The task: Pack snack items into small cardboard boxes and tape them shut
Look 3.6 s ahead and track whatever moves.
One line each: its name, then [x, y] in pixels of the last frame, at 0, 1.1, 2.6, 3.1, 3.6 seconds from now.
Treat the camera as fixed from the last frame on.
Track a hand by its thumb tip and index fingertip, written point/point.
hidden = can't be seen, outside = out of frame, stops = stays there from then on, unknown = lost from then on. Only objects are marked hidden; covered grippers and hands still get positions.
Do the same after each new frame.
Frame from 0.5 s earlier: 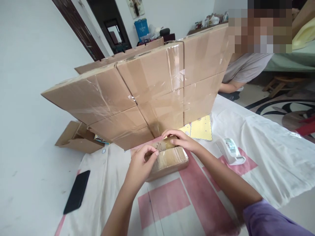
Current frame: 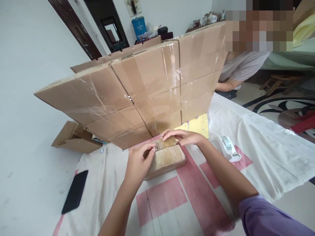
small taped cardboard box: [160, 158] [162, 161] [152, 207] [185, 150] [208, 109]
left hand: [154, 149]/[157, 149] [152, 150]/[150, 145] unknown
right hand: [177, 148]/[164, 144] [164, 151]/[158, 148] [180, 200]/[180, 160] unknown

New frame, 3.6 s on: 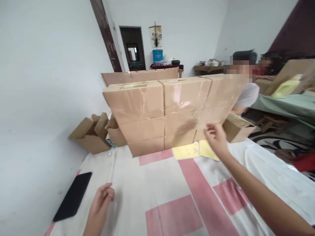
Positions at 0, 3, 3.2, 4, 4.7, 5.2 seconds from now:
small cardboard box with printed flaps: [116, 132] hidden [192, 172] stops
blue and yellow snack packet: [109, 140] [191, 162] [182, 180] [196, 177] stops
right hand: [205, 130]/[208, 126] [203, 170]/[190, 162] [189, 184]/[175, 172] [229, 184]/[217, 164] [219, 176]/[216, 161] [232, 165]/[213, 156]

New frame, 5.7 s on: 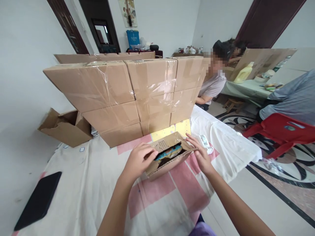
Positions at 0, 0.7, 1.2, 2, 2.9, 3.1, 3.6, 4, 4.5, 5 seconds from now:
small cardboard box with printed flaps: [167, 156] [166, 152] [158, 153] [158, 155] [159, 157] [157, 156] [159, 156] [162, 159] [160, 162] [160, 162]
left hand: [155, 149]/[155, 155] [166, 166]/[167, 154] [161, 162]/[159, 149] [159, 159]/[156, 148] [160, 160]/[157, 148] [160, 160]/[157, 148] [167, 159]/[162, 147] [174, 158]/[169, 145] [211, 160]/[207, 153] [208, 152]/[205, 147]
right hand: [194, 148]/[184, 140] [184, 145]/[181, 135] [179, 148]/[177, 139] [177, 149]/[177, 138] [180, 150]/[178, 140] [205, 148]/[202, 141] [211, 140]/[208, 138] [209, 140]/[205, 136] [214, 139]/[205, 134] [214, 139]/[205, 135]

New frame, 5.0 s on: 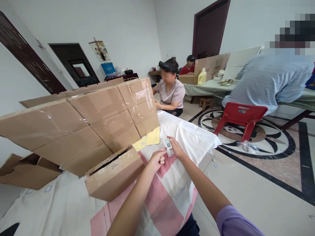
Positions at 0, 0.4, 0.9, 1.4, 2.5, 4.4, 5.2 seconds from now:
piece of clear tape: hidden hidden hidden hidden hidden [153, 159] [133, 183]
left hand: [167, 152]/[167, 148] [169, 147]/[169, 149] [168, 145]/[169, 148] [170, 147]/[170, 151] [175, 151]/[173, 155] [147, 165]/[150, 164] [127, 185]/[134, 180]
right hand: [170, 139]/[166, 137] [171, 139]/[167, 137] [171, 139]/[167, 138] [172, 139]/[167, 139] [171, 139]/[166, 139] [160, 149]/[158, 147] [135, 181]/[135, 185]

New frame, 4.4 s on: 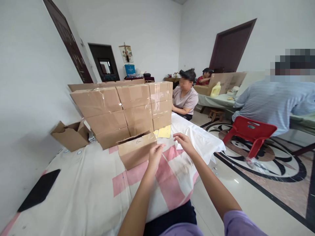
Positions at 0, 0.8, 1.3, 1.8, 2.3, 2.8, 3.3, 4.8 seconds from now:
small cardboard box with printed flaps: [137, 149] [137, 149] [137, 149] [141, 149] [139, 148] [139, 147] [138, 150] [190, 116]
piece of clear tape: [168, 142] [157, 150] [154, 152] [140, 136] [142, 138] hidden hidden hidden
left hand: [165, 144]/[166, 146] [153, 150]/[157, 150] [154, 153]/[154, 153] [140, 145]/[135, 132] [140, 151]/[140, 141] [145, 148]/[145, 139] [144, 148]/[146, 140] [127, 149]/[131, 140]
right hand: [176, 136]/[173, 136] [159, 149]/[159, 151] [156, 149]/[156, 152] [142, 135]/[142, 136] [143, 136]/[143, 136] [144, 137]/[144, 137] [143, 137]/[143, 137] [191, 124]/[200, 116]

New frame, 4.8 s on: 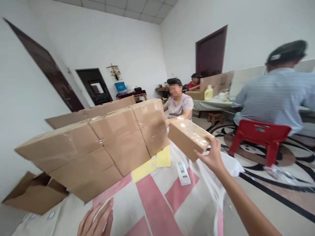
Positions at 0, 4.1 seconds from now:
small cardboard box with printed flaps: [190, 138] [182, 132]
right hand: [193, 151]/[203, 137] [144, 144]/[138, 153]

